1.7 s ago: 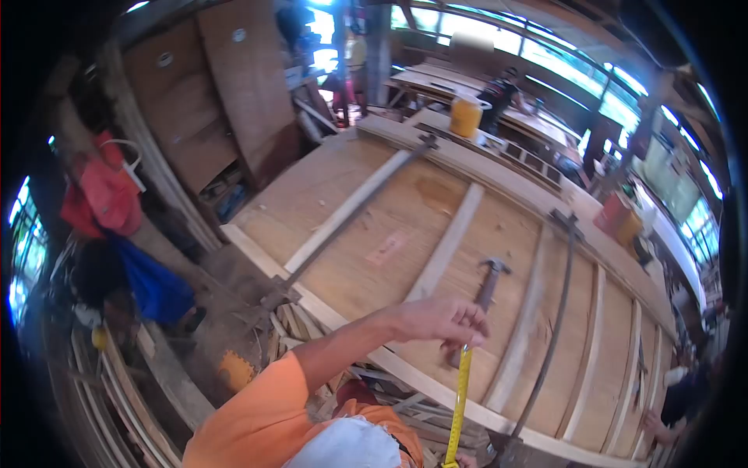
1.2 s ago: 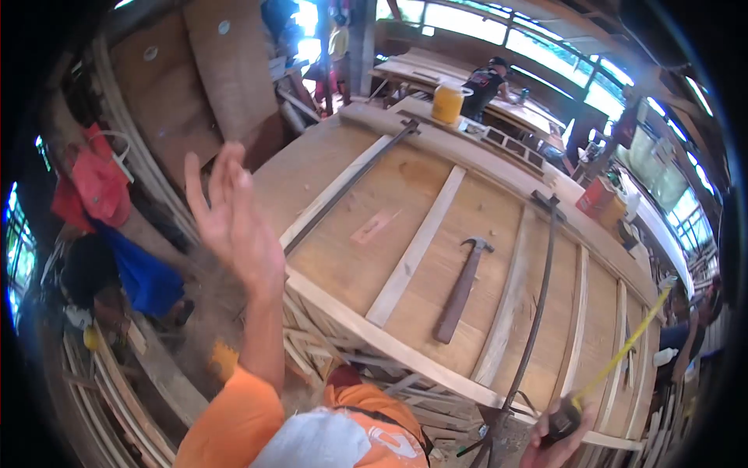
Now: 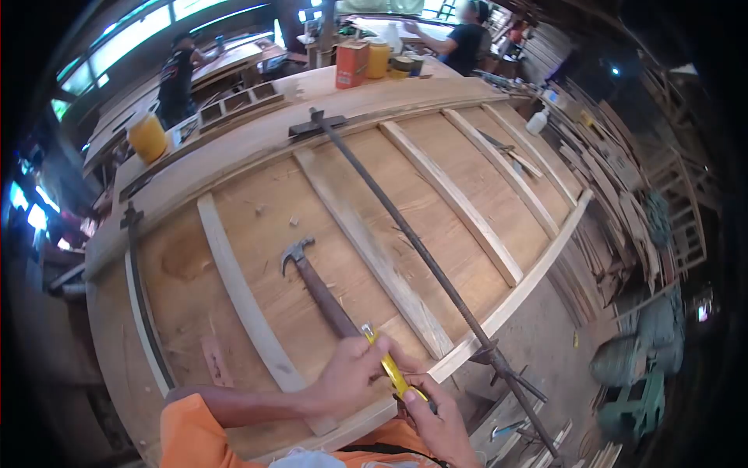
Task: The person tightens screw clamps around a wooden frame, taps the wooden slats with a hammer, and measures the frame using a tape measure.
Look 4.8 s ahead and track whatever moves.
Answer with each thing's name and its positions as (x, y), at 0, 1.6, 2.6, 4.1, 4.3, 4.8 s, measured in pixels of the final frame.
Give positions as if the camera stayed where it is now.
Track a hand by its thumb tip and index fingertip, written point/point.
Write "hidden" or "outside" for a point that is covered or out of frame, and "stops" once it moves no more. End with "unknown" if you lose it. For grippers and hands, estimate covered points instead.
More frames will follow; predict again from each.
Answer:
yellow and black tape measure: (411, 399) (420, 387) (465, 412) (469, 425) (468, 427) (465, 432)
left hand: (384, 331)/(401, 348) (322, 203)/(337, 213) (335, 226)/(343, 228) (333, 223)/(341, 229) (337, 247)/(342, 244) (334, 223)/(339, 230)
right hand: (406, 391)/(400, 389) (412, 366)/(406, 374) (457, 408)/(455, 408) (467, 424)/(468, 420) (465, 426)/(465, 422) (461, 428)/(457, 428)

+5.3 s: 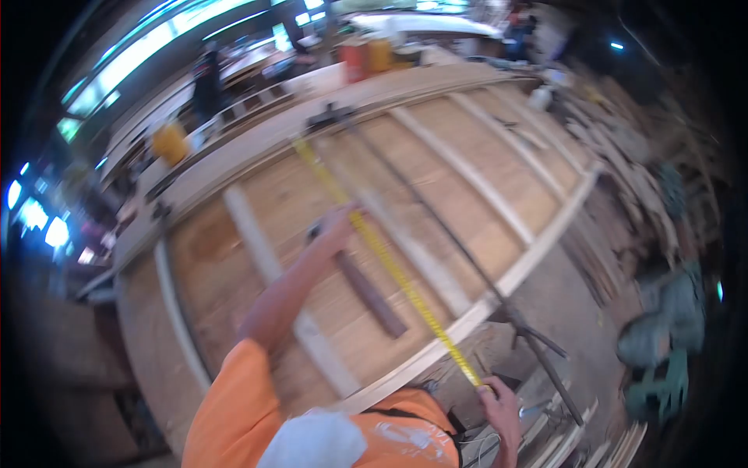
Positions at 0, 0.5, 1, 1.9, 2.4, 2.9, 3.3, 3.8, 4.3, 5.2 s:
yellow and black tape measure: (486, 392) (398, 298) (357, 284) (345, 307) stops
claw hammer with wooden handle: (360, 284) (360, 284) (360, 284) (350, 264) (366, 252) (358, 247) (391, 169) (472, 276) (347, 128) (336, 139)
left hand: (358, 209)/(357, 206) (317, 164)/(328, 167) (254, 232)/(258, 241) (315, 193)/(314, 188) (347, 172)/(346, 180) (309, 164)/(315, 162) (317, 188)/(319, 180) (394, 197)/(386, 176) (417, 206)/(419, 194) (414, 209)/(417, 196)
right hand: (482, 386)/(481, 384) (388, 296)/(403, 280) (336, 267)/(356, 254) (344, 266)/(357, 257) (357, 261)/(372, 254) (347, 249)/(364, 244) (376, 174)/(370, 174) (453, 277)/(449, 271) (325, 116)/(337, 128) (316, 123)/(330, 129)

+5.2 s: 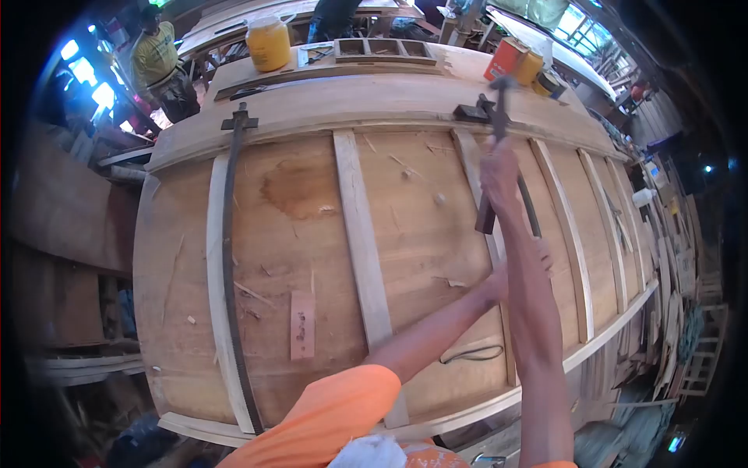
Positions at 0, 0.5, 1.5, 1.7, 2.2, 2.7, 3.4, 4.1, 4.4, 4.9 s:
claw hammer with wooden handle: (496, 152) (561, 319) (507, 449) (514, 444) (517, 437) (522, 440) (519, 465) (453, 330) (450, 314) (469, 302)
left hand: (541, 276)/(547, 263) (550, 273)/(554, 259) outside (386, 454)/(368, 451) (386, 441)/(367, 442) (382, 442)/(366, 442) outside (369, 466)/(364, 460) outside/(379, 465) outside
right hand: (496, 129)/(502, 142) (576, 327)/(552, 323) (520, 448)/(507, 456) (525, 449)/(510, 453) (526, 446)/(516, 452) (532, 447)/(520, 454) outside (462, 330)/(463, 323) (458, 310)/(459, 301) (474, 300)/(480, 288)

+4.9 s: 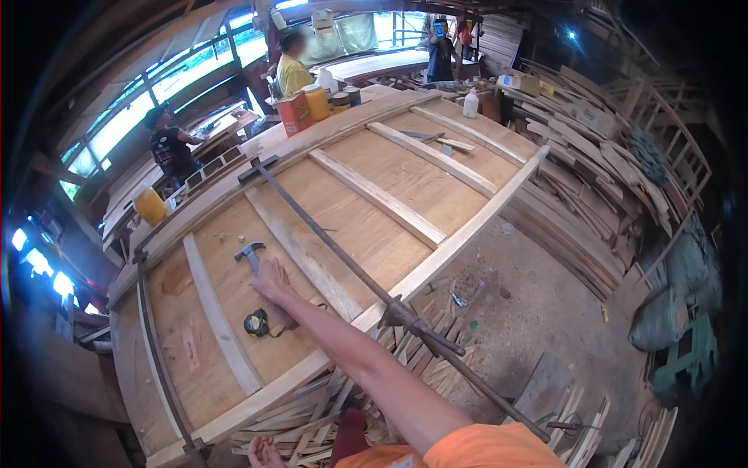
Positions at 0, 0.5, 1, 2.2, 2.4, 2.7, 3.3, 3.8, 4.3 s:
left hand: (271, 447)/(259, 437) (244, 438)/(241, 435) (195, 412)/(207, 408) (264, 407)/(230, 401) (263, 407)/(230, 401) (260, 411)/(229, 401) (266, 403)/(234, 395) (251, 400)/(223, 390) (249, 399)/(214, 387)
right hand: (255, 277)/(264, 269) (239, 275)/(243, 268) (441, 244)/(437, 249) (448, 231)/(460, 231) (449, 230)/(458, 229) (451, 225)/(460, 228) (447, 221)/(447, 229) (441, 215)/(448, 222) (423, 220)/(432, 221)

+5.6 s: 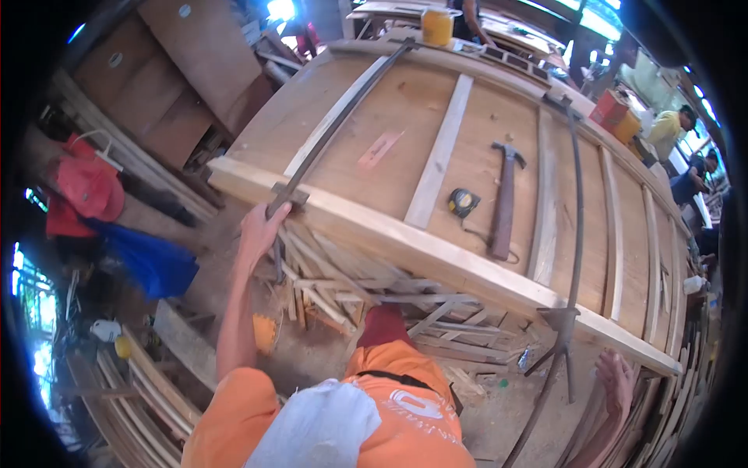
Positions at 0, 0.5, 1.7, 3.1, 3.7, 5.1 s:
long metal screw clamp: (577, 252) (577, 252) (581, 286) (578, 274) (572, 262) (575, 268)
left hand: (287, 201)/(276, 209) (232, 207)/(231, 200) (570, 272)/(578, 261) (540, 362)/(541, 367) (526, 377)/(535, 378) (544, 381)/(557, 361)
right hand: (619, 354)/(611, 347) (621, 350)/(613, 345) (572, 364)/(569, 365) (574, 344)/(571, 362) (571, 345)/(567, 358) (576, 338)/(566, 356)

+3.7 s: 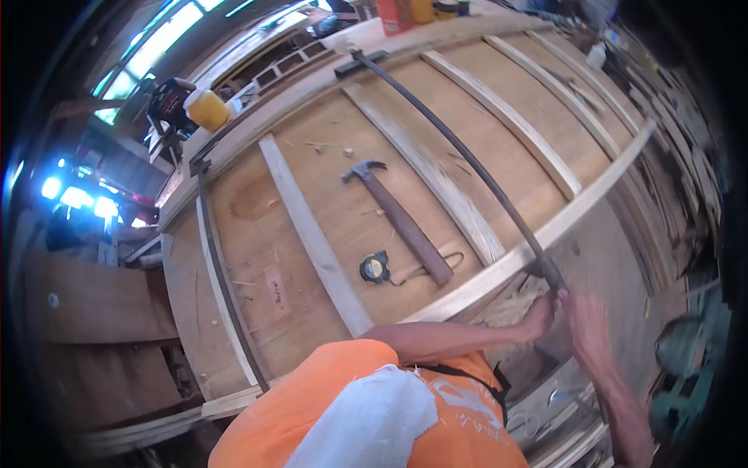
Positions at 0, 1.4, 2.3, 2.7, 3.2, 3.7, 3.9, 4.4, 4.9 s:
claw hammer with wooden handle: (400, 220) (400, 220) (400, 220) (400, 220) (400, 220) (394, 211) (390, 203) (564, 347) (494, 399)
long metal screw clamp: (503, 199) (512, 211) (504, 201) (488, 183) (498, 194) (498, 196) (503, 203) (512, 234) (512, 234)
left hand: (553, 304)/(561, 295) (569, 325)/(565, 284) (571, 305)/(557, 282) (568, 302)/(562, 292) (573, 313)/(573, 295) (568, 328)/(567, 318) (562, 329)/(560, 320) (469, 327)/(478, 314) (459, 313)/(463, 261)
right hand: (566, 292)/(571, 298) (565, 284)/(569, 298) (567, 284)/(570, 290) (563, 288)/(568, 293) (573, 282)/(585, 286) (394, 225)/(418, 210) (398, 223)/(415, 212) (538, 365)/(545, 346) (508, 385)/(492, 381)

